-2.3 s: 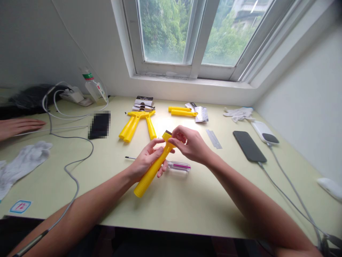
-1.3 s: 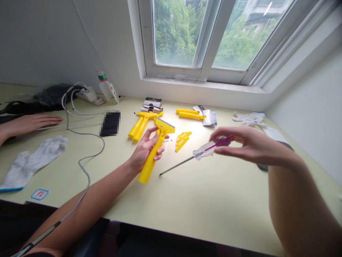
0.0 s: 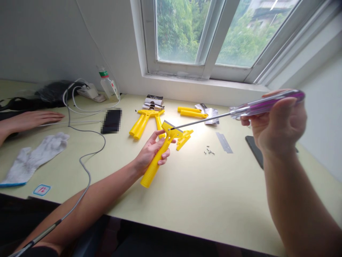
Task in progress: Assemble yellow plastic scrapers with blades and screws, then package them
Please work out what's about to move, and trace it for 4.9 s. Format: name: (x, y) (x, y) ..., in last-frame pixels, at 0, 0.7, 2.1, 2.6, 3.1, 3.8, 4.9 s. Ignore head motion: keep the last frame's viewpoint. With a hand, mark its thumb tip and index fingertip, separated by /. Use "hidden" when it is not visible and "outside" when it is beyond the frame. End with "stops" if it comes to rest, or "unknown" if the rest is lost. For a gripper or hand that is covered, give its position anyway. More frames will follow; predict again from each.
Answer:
screwdriver with clear purple handle: (235, 113) (226, 116) (213, 120) (213, 121) (213, 120) (215, 123) (210, 123)
left hand: (166, 139)/(166, 131) (165, 136)/(162, 130) (163, 135)/(159, 129) (164, 136)/(161, 130) stops
right hand: (290, 99)/(269, 99) (248, 106)/(264, 100) (234, 119)/(241, 100) (233, 119)/(238, 99) (234, 118)/(238, 100) (240, 112)/(242, 104) (225, 123)/(230, 104)

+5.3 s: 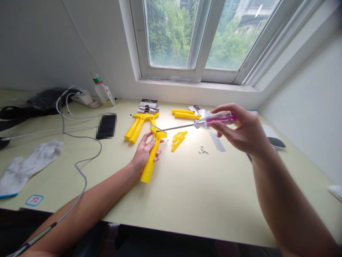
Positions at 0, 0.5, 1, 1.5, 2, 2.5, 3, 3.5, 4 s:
yellow plastic scraper: (152, 153) (144, 144) (149, 148) (155, 150) (152, 144) (145, 138) (147, 140) (142, 118) (162, 113)
screwdriver with clear purple handle: (197, 124) (175, 138) (174, 163) (173, 165) stops
black and white packaging sleeve: (149, 103) (149, 103) (149, 103) (149, 103) (149, 103) (147, 102) (147, 93) (169, 126) (171, 121)
left hand: (157, 138)/(154, 131) (145, 130)/(140, 121) (152, 135)/(149, 127) (160, 142)/(152, 135) (154, 135)/(149, 131) (136, 123)/(131, 124) (138, 124)/(132, 124) (134, 105)/(124, 105) (172, 104)/(163, 104)
right hand: (210, 125)/(212, 113) (185, 137)/(181, 128) (182, 160)/(185, 159) (162, 154)/(161, 153) (167, 145)/(167, 148) (152, 104)/(156, 102) (157, 93)/(158, 95) (188, 124)/(190, 125) (186, 120)/(187, 125)

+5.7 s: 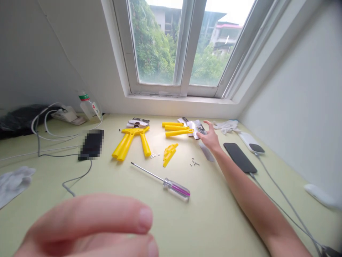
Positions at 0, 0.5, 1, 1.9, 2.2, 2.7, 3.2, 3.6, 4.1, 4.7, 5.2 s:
yellow plastic scraper: (145, 142) (145, 142) (145, 142) (138, 134) (142, 133) (129, 143) (133, 145) (136, 147) stops
right hand: (197, 133)/(202, 125) (196, 134)/(197, 133) (193, 135)/(202, 129) (158, 154)/(155, 154) (160, 154)/(155, 154) (160, 151)/(158, 151) (208, 152)/(205, 147) (212, 160)/(201, 148) (211, 160)/(201, 149) stops

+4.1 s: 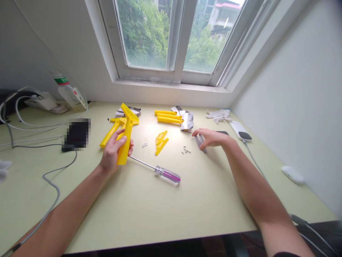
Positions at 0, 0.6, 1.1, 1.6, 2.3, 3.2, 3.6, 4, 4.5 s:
yellow plastic scraper: (127, 136) (126, 136) (127, 136) (148, 157) (155, 166) (154, 163) (153, 165) stops
metal scraper blade: (200, 142) (201, 143) (201, 143) (190, 145) (183, 152) (175, 145) stops
left hand: (127, 138)/(128, 132) (127, 138)/(128, 132) (127, 139)/(128, 132) (145, 158)/(153, 153) (152, 165)/(160, 162) (150, 161)/(158, 161) (150, 163)/(158, 162) stops
right hand: (202, 148)/(193, 138) (200, 148)/(194, 136) (201, 150)/(194, 136) (190, 135)/(187, 120) (175, 138)/(176, 124) (170, 137)/(174, 131) (172, 143)/(170, 130) stops

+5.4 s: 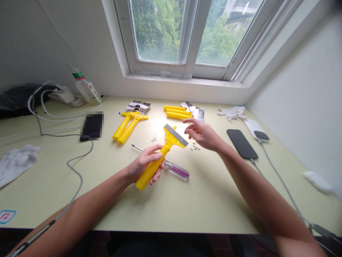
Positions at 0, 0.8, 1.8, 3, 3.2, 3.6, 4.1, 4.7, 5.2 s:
yellow plastic scraper: (158, 159) (152, 151) (158, 160) (153, 173) (151, 175) (148, 175) (148, 176) (139, 159) (142, 161)
metal scraper blade: (176, 135) (164, 127) (167, 129) (166, 140) (164, 142) (164, 144) (164, 145) (147, 131) (152, 133)
yellow plastic clamp plate: hidden (169, 144) (174, 137) (169, 148) (165, 150) (165, 151) (164, 152) (146, 136) (152, 138)
left hand: (163, 154)/(167, 151) (157, 144)/(158, 146) (166, 153)/(167, 150) (166, 151)/(168, 153) (167, 150)/(166, 153) (165, 150)/(163, 157) (165, 152)/(164, 158) (146, 134)/(146, 140) (151, 137)/(149, 144)
right hand: (187, 132)/(182, 126) (178, 146)/(167, 143) (175, 136)/(175, 134) (167, 149)/(163, 144) (164, 152)/(162, 148) (168, 148)/(166, 150) (170, 149)/(168, 152) (196, 139)/(194, 140) (195, 143)/(195, 144)

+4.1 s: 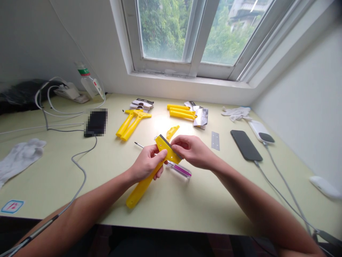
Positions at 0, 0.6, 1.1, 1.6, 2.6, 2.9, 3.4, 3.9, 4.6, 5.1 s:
yellow plastic scraper: (151, 173) (142, 156) (145, 159) (144, 160) (135, 150) (142, 160) (145, 168) (145, 171) (148, 159) (147, 149)
metal scraper blade: (167, 143) (151, 129) (156, 131) (157, 132) (143, 122) (158, 133) (157, 131) (163, 135) (170, 140) (168, 138)
yellow plastic clamp plate: (168, 150) (150, 134) (155, 136) (155, 137) (143, 127) (156, 137) (162, 144) (159, 142) (166, 143) (164, 140)
left hand: (169, 150)/(167, 156) (150, 132)/(149, 138) (155, 135)/(153, 141) (155, 135)/(153, 140) (143, 126)/(143, 130) (157, 135)/(156, 141) (166, 144)/(162, 150) (168, 146)/(162, 152) (165, 146)/(163, 143) (157, 148)/(162, 134)
right hand: (174, 147)/(171, 150) (199, 139)/(197, 139) (198, 142)/(198, 144) (192, 139)/(192, 142) (157, 139)/(156, 141) (168, 132)/(167, 132) (161, 139)/(160, 140) (161, 139)/(161, 135) (164, 138)/(162, 124) (178, 130)/(174, 127)

